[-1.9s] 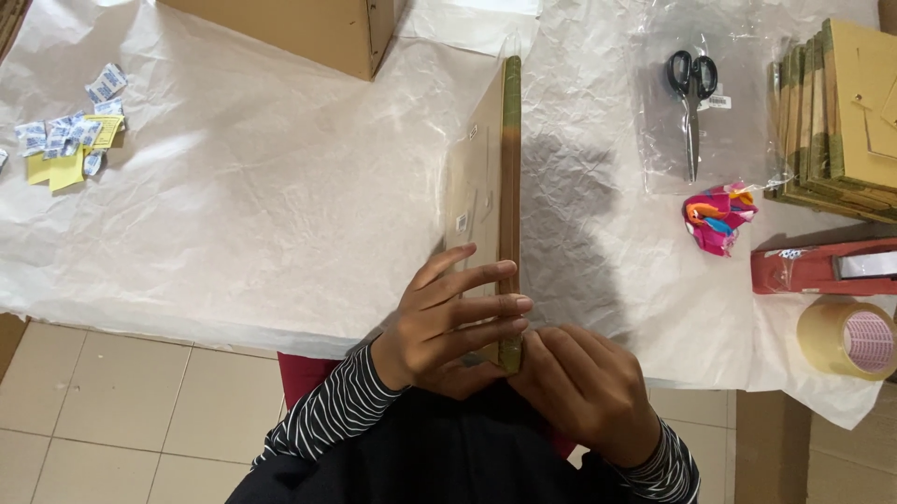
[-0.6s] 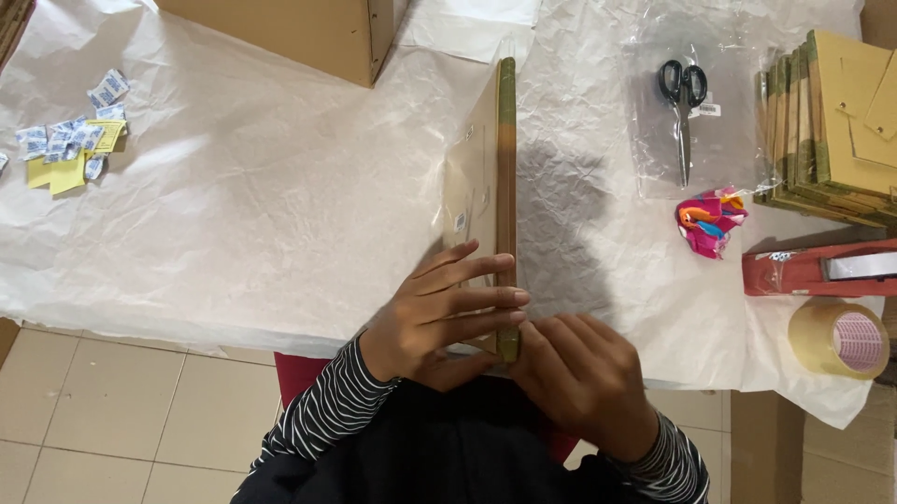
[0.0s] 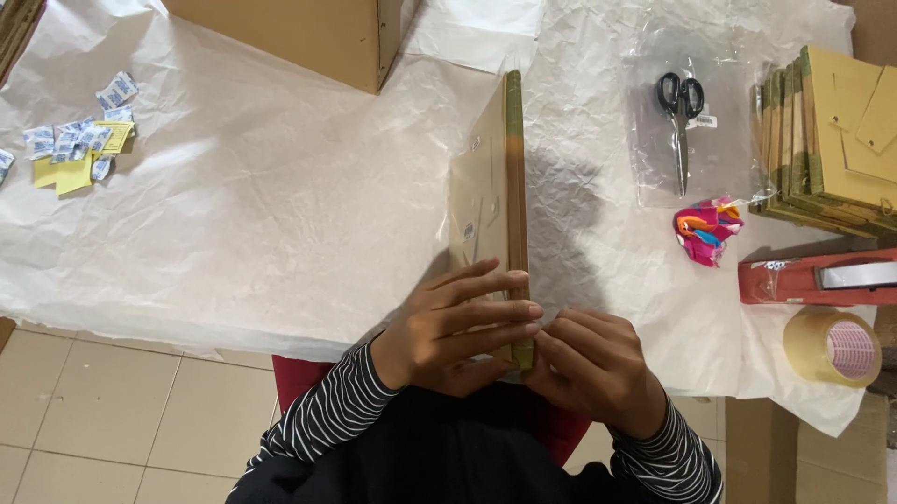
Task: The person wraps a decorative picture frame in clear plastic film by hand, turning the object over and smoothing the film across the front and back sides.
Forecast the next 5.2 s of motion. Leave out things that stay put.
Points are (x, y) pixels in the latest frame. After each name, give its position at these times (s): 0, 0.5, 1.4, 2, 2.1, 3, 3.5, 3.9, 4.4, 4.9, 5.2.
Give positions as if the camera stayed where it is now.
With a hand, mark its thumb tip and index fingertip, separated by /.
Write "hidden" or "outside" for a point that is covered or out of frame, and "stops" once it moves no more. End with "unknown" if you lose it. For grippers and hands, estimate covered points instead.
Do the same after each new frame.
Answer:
plastic-wrapped decorative picture frame: (495, 214) (500, 218) (495, 209) (491, 211) (491, 210) (501, 189) (453, 173) (461, 172) (468, 173) (473, 172) (477, 173)
left hand: (519, 356)/(534, 326) (520, 362)/(540, 334) (497, 338)/(507, 328) (493, 337)/(497, 326) (492, 343)/(494, 328) (516, 431)/(511, 419) (468, 304)/(484, 252) (454, 311)/(489, 257) (470, 300)/(490, 253) (481, 298)/(496, 256) (477, 307)/(506, 269)
right hand: (525, 344)/(541, 349) (531, 347)/(542, 353) (525, 338)/(534, 339) (522, 341)/(530, 341) (526, 340)/(529, 341) (516, 307)/(518, 293) (456, 311)/(470, 280) (465, 292)/(468, 274) (472, 296)/(482, 284) stops

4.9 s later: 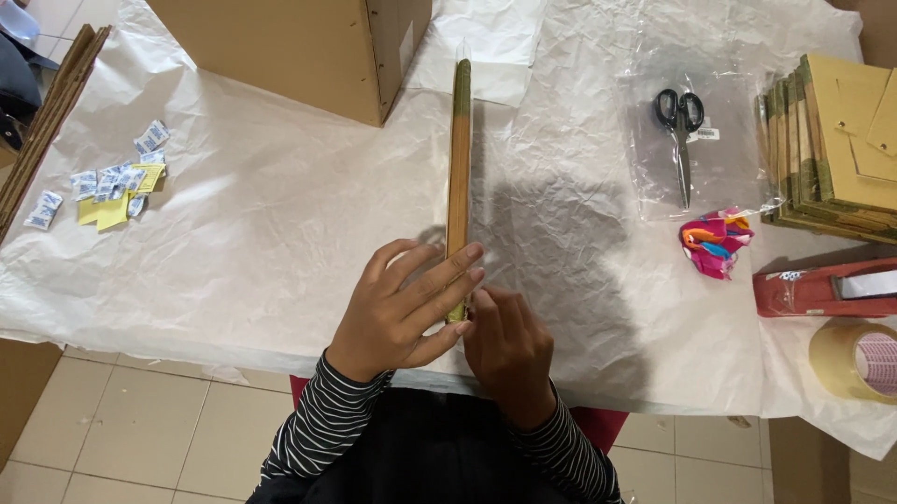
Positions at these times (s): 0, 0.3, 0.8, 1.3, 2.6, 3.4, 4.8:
plastic-wrapped decorative picture frame: (460, 195) (464, 195) (472, 199) (465, 199) (460, 203) (464, 207) (478, 205)
left hand: (469, 314)/(481, 273) (463, 322)/(491, 284) (469, 331)/(496, 295) (472, 332)/(491, 299) (467, 326)/(484, 297) (479, 328)/(491, 296) (504, 326)/(516, 289)
right hand: (475, 309)/(473, 298) (472, 310)/(474, 303) (475, 317)/(483, 313) (481, 317)/(485, 313) (475, 316)/(486, 311) (485, 328)/(491, 320) (509, 321)/(516, 317)

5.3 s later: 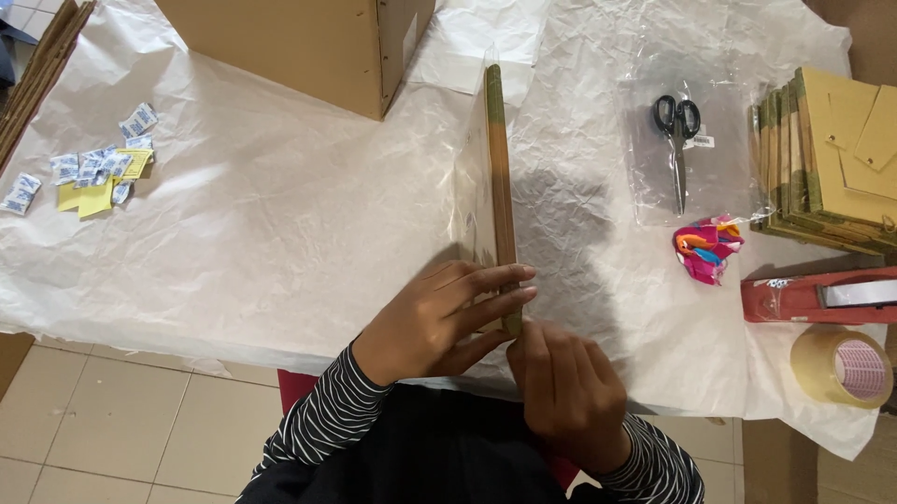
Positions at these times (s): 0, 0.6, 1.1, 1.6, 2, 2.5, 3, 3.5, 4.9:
plastic-wrapped decorative picture frame: (492, 202) (489, 200) (490, 203) (490, 201) (442, 203) (421, 236) (416, 234) (415, 233) (423, 233)
left hand: (517, 333)/(531, 293) (514, 331)/(529, 293) (512, 332)/(530, 295) (515, 332)/(533, 298) (460, 325)/(459, 294) (408, 350)/(393, 335) (383, 328)/(369, 327) (390, 326)/(386, 322) (420, 332)/(400, 297)
right hand: (517, 333)/(528, 327) (518, 322)/(524, 311) (518, 320)/(525, 317) (521, 316)/(527, 314) (501, 324)/(501, 300) (450, 322)/(445, 317) (414, 327)/(424, 298) (405, 328)/(435, 284) (426, 330)/(421, 317)

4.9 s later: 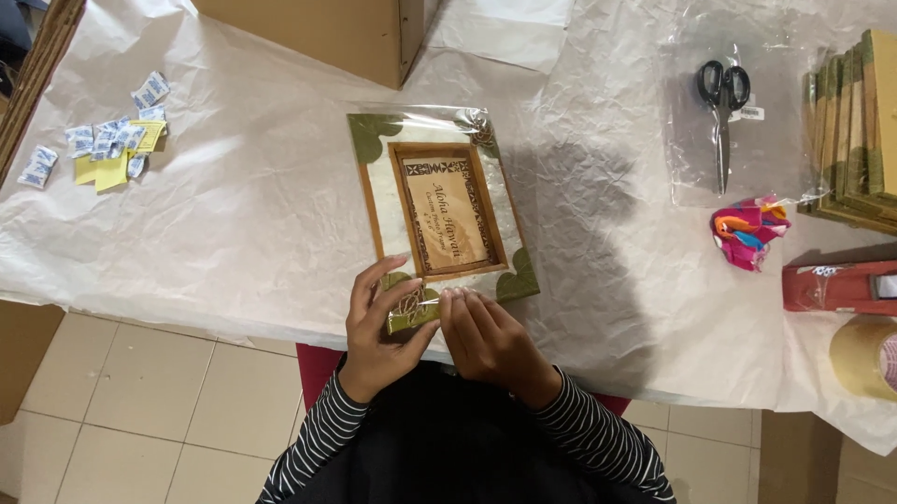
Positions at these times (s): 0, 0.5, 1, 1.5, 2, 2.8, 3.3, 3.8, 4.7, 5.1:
plastic-wrapped decorative picture frame: (443, 213) (456, 210) (459, 208) (464, 213) (478, 216) (488, 217) (489, 214) (529, 216) (464, 224) (492, 228)
left hand: (438, 316)/(418, 280) (448, 310)/(437, 287) (452, 311)/(444, 289) (458, 312)/(454, 290) (449, 318)/(455, 288) (463, 320)/(433, 292) (477, 325)/(465, 302) (489, 318)/(475, 316) (482, 321)/(470, 335) (490, 333)/(470, 341)
right hand: (445, 314)/(439, 301) (452, 316)/(453, 295) (469, 299)/(468, 286) (482, 313)/(489, 323) (473, 313)/(482, 321) (482, 314)/(495, 319) (488, 315)/(502, 317) (495, 317)/(514, 324) (489, 327)/(503, 329) (491, 327)/(510, 347)

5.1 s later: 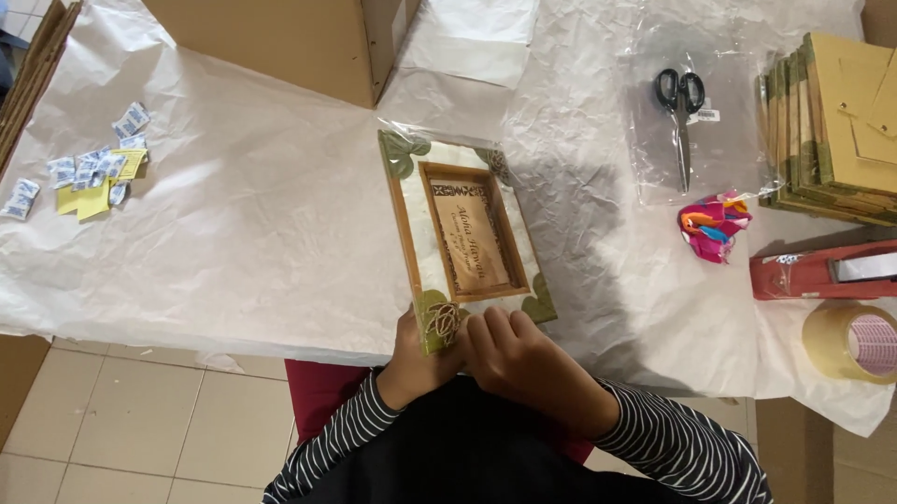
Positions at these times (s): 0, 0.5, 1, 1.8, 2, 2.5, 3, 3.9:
plastic-wrapped decorative picture frame: (465, 232) (463, 221) (478, 215) (484, 214) (483, 210) (489, 202) (494, 210) (487, 205)
left hand: (471, 334)/(452, 344) (487, 312)/(472, 304) (482, 313)/(471, 301) (484, 283)/(477, 276) (471, 276)/(472, 276) (469, 256)/(481, 263) (480, 275)/(491, 303) (467, 269)/(480, 286)
right hand: (467, 326)/(488, 345) (496, 301)/(506, 304) (489, 310)/(506, 319) (504, 271)/(500, 281) (499, 268)/(503, 275) (477, 265)/(484, 261) (483, 296)/(482, 285) (462, 293)/(468, 281)

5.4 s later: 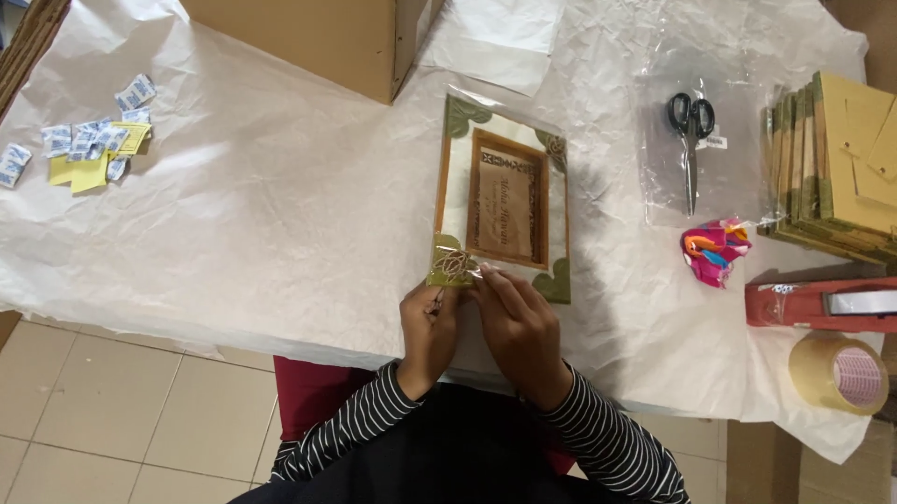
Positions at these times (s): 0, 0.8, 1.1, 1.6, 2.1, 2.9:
plastic-wrapped decorative picture frame: (505, 200) (501, 202) (502, 198) (492, 200) (483, 201) (481, 199)
left hand: (456, 270)/(472, 301) (447, 276)/(470, 280) (451, 274)/(468, 293) (435, 272)/(448, 295) (461, 281)/(456, 270) (479, 283)/(480, 306)
right hand: (470, 288)/(475, 279) (456, 294)/(463, 284) (458, 287)/(468, 277) (474, 290)/(479, 274) (497, 296)/(489, 280) (487, 293)/(484, 279)

